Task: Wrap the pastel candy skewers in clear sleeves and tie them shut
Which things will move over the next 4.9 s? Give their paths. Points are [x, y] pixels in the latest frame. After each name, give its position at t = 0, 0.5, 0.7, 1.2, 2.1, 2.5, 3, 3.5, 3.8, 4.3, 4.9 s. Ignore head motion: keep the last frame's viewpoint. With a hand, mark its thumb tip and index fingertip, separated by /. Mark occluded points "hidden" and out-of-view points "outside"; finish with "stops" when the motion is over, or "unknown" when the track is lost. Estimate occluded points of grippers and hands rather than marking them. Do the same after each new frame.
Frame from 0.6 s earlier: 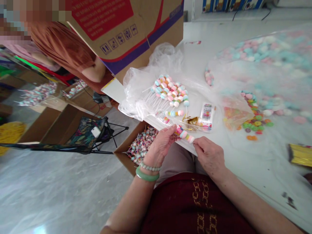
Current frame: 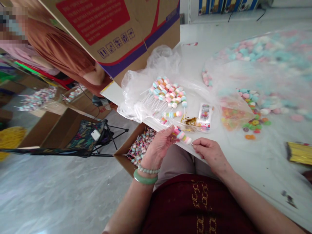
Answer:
pastel candy skewer: [179, 135] [178, 134] [178, 134] [180, 134] [179, 132] [195, 106] [191, 86] [184, 88] [183, 90] [180, 83] [177, 84]
clear printed candy sleeve: [168, 126] [168, 126] [167, 124] [171, 125] [171, 123] [190, 94] [182, 68] [177, 79] [175, 78] [175, 76] [174, 81]
left hand: [175, 126]/[177, 129] [175, 128]/[176, 125] [171, 123]/[177, 124] [175, 124]/[180, 127] [175, 120]/[177, 118] [192, 85]/[194, 88] [191, 68]/[194, 72] [179, 75]/[185, 76] [177, 75]/[184, 78] [177, 75]/[186, 81] [179, 82]/[185, 88]
right hand: [193, 145]/[191, 147] [192, 145]/[190, 148] [192, 144]/[191, 147] [191, 144]/[193, 146] [193, 143]/[190, 144] [208, 120]/[205, 124] [200, 101]/[201, 107] [195, 101]/[196, 106] [191, 102]/[192, 106] [187, 94]/[187, 100] [183, 94]/[184, 100]

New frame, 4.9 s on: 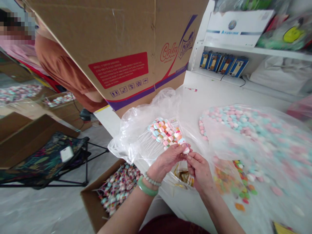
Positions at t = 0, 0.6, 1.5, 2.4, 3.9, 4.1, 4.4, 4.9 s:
pastel candy skewer: [181, 142] [178, 142] [177, 147] hidden hidden [180, 162] [185, 161] [186, 161]
clear printed candy sleeve: [179, 138] [177, 140] [177, 147] hidden hidden [181, 161] [186, 160] [187, 160]
gold twist tie: hidden hidden hidden hidden [178, 177] [179, 169] [179, 170] [182, 171]
left hand: [185, 144]/[188, 146] [181, 141]/[183, 142] [185, 150]/[185, 152] unknown
right hand: [186, 155]/[186, 159] [186, 157]/[185, 162] [186, 161]/[182, 162] [177, 177]/[176, 169] [182, 182]/[177, 183] [185, 172]/[180, 171] [183, 174]/[180, 176] [184, 174]/[183, 177]

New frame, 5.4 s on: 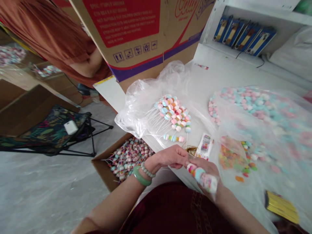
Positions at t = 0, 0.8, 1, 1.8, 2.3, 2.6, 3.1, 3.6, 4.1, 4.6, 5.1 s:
pastel candy skewer: [200, 175] [174, 171] [166, 167] hidden hidden hidden hidden hidden hidden hidden hidden
clear printed candy sleeve: [202, 177] [173, 172] [167, 167] hidden hidden hidden hidden hidden hidden hidden hidden
gold twist tie: [188, 163] [183, 155] [176, 168] hidden hidden hidden hidden hidden hidden hidden hidden
pastel candy skewer: [174, 138] [174, 138] [174, 138] [174, 138] [174, 138] [174, 139] [180, 148] [178, 147] [181, 148] stops
clear printed candy sleeve: [205, 146] [205, 146] [205, 146] [208, 149] [182, 151] [139, 144] [141, 146] [163, 144] [156, 137] [160, 136] [159, 134]
left hand: [192, 164]/[186, 168] [179, 155]/[186, 169] [174, 174]/[170, 175] [169, 151]/[174, 145] [182, 146]/[181, 149] [146, 143]/[147, 143] [145, 145]/[148, 143] [165, 139]/[165, 143] [158, 134]/[159, 137] [160, 132]/[160, 134] [160, 131]/[161, 131]
right hand: [190, 167]/[189, 170] [185, 160]/[189, 164] [177, 164]/[177, 172] [214, 151]/[212, 150] [187, 146]/[184, 150] [162, 140]/[160, 140] [180, 164]/[176, 165] [180, 164]/[182, 172] [186, 163]/[185, 168] [192, 166]/[189, 164] [194, 166]/[191, 163]

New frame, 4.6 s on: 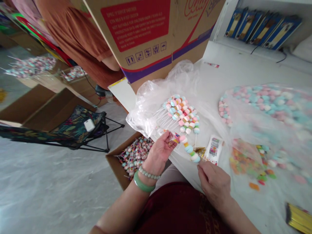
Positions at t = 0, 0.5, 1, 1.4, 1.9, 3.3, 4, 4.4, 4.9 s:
pastel candy skewer: [190, 149] [190, 151] [187, 153] [187, 153] [190, 148] [185, 147] [183, 150] [186, 147] [185, 147]
clear printed candy sleeve: [168, 135] [168, 134] [169, 136] [172, 135] [177, 134] [171, 136] stops
left hand: [168, 132]/[168, 133] [168, 130]/[169, 131] [175, 132]/[174, 135] [178, 134]/[177, 137] [184, 134]/[185, 137] [181, 139]/[180, 138] [179, 138]/[179, 136] [181, 135]/[181, 135] [180, 135]/[182, 137]
right hand: [200, 167]/[197, 165] [202, 167]/[200, 164] [201, 168]/[197, 166] [198, 167]/[198, 171] [199, 164]/[198, 166] [199, 163]/[195, 161] [196, 167]/[195, 170] [196, 161]/[196, 166] [197, 162]/[195, 159]

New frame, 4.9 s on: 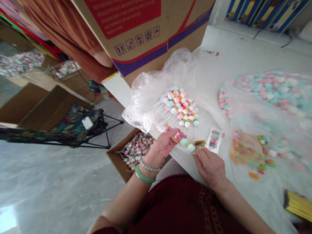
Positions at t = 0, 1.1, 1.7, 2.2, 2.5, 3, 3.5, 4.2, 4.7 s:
left hand: [178, 129]/[180, 131] [175, 127]/[178, 128] [179, 129]/[182, 129] [180, 130]/[184, 134] [176, 128]/[177, 126] [177, 128]/[180, 129] [177, 127]/[181, 128] [176, 127]/[179, 131] [182, 132]/[180, 135]
right hand: [197, 155]/[195, 153] [188, 155]/[188, 157] [188, 155]/[189, 159] [187, 154]/[187, 157] [190, 152]/[188, 155] [190, 155]/[188, 160] [189, 155]/[188, 158] [192, 151]/[192, 156] [192, 151]/[192, 156]

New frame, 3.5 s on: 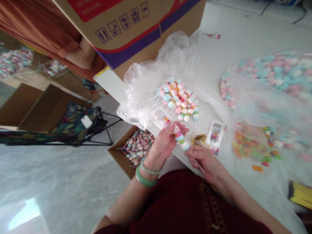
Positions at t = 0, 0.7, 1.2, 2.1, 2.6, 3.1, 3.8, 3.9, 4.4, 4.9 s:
pastel candy skewer: [179, 137] [182, 134] [181, 135] [179, 138] [181, 136] [182, 138] [183, 135] [183, 135] [188, 136] [200, 141]
clear printed candy sleeve: [170, 124] [169, 125] [168, 126] [167, 127] [169, 126] [170, 124] [172, 124] [172, 124] [178, 124] [191, 127]
left hand: [175, 122]/[179, 123] [174, 122]/[177, 126] [180, 127]/[179, 130] [175, 122]/[174, 125] [173, 123]/[174, 121] [174, 123]/[174, 123] [177, 121]/[175, 121] [179, 122]/[177, 122] [185, 122]/[184, 125] [199, 125]/[197, 127]
right hand: [189, 152]/[188, 154] [192, 147]/[192, 152] [192, 146]/[192, 152] [190, 150]/[190, 153] [191, 150]/[191, 152] [190, 154]/[194, 156] [194, 149]/[193, 155] [194, 149]/[193, 155] [196, 152]/[196, 154] [211, 164]/[209, 165]

